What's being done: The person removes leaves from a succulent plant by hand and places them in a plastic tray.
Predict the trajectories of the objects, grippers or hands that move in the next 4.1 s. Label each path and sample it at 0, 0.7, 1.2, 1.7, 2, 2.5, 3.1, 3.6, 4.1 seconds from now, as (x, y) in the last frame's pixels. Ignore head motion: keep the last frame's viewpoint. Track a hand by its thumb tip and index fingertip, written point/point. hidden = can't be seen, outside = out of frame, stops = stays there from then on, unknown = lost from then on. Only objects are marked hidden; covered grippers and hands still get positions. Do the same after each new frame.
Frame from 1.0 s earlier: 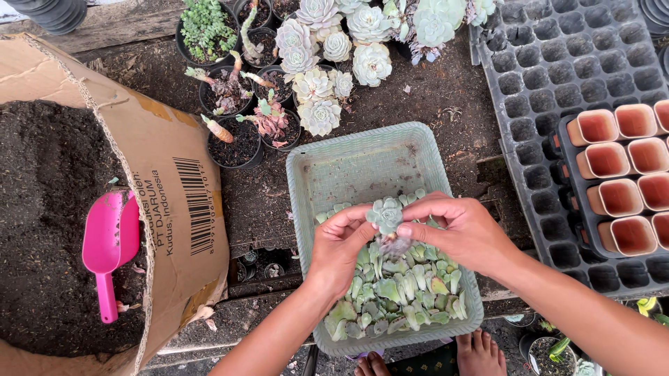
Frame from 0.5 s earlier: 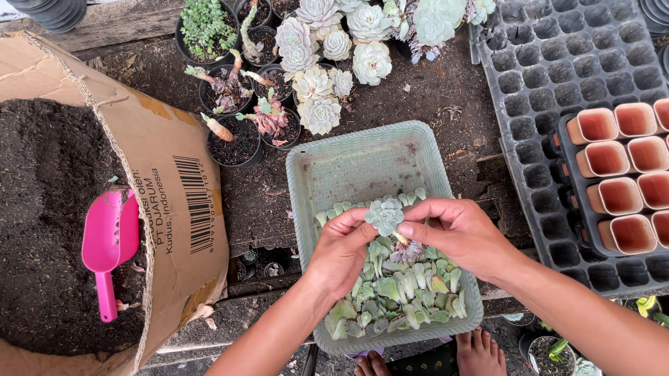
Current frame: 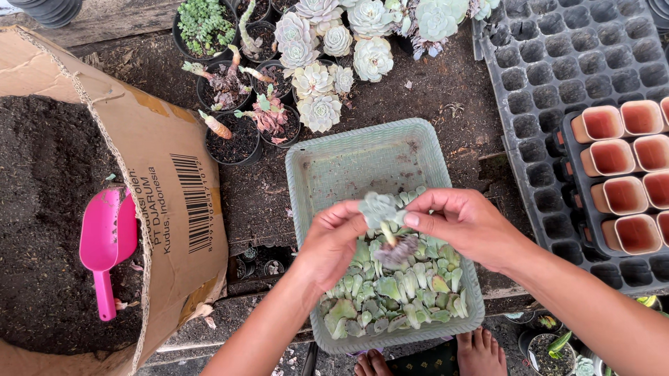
succulent rosette with stem: (385, 219) (301, 210) (316, 214) (377, 230) (381, 231) (370, 228) (311, 202) (314, 202) (357, 215)
small green succulent leaf: hidden hidden hidden hidden hidden hidden (344, 200) (335, 197) (325, 194)
left hand: (376, 213)/(378, 202) (296, 206)/(302, 203) (312, 212)/(316, 206) (372, 232)/(372, 220) (374, 231)/(376, 222) (367, 230)/(366, 221) (308, 203)/(302, 199) (313, 201)/(306, 195) (349, 222)/(341, 214)
right hand: (408, 222)/(400, 221) (326, 200)/(322, 196) (343, 198)/(332, 192) (394, 223)/(386, 215) (390, 231)/(383, 224) (377, 240)/(373, 235) (351, 206)/(347, 197) (331, 195)/(329, 193) (396, 214)/(380, 197)

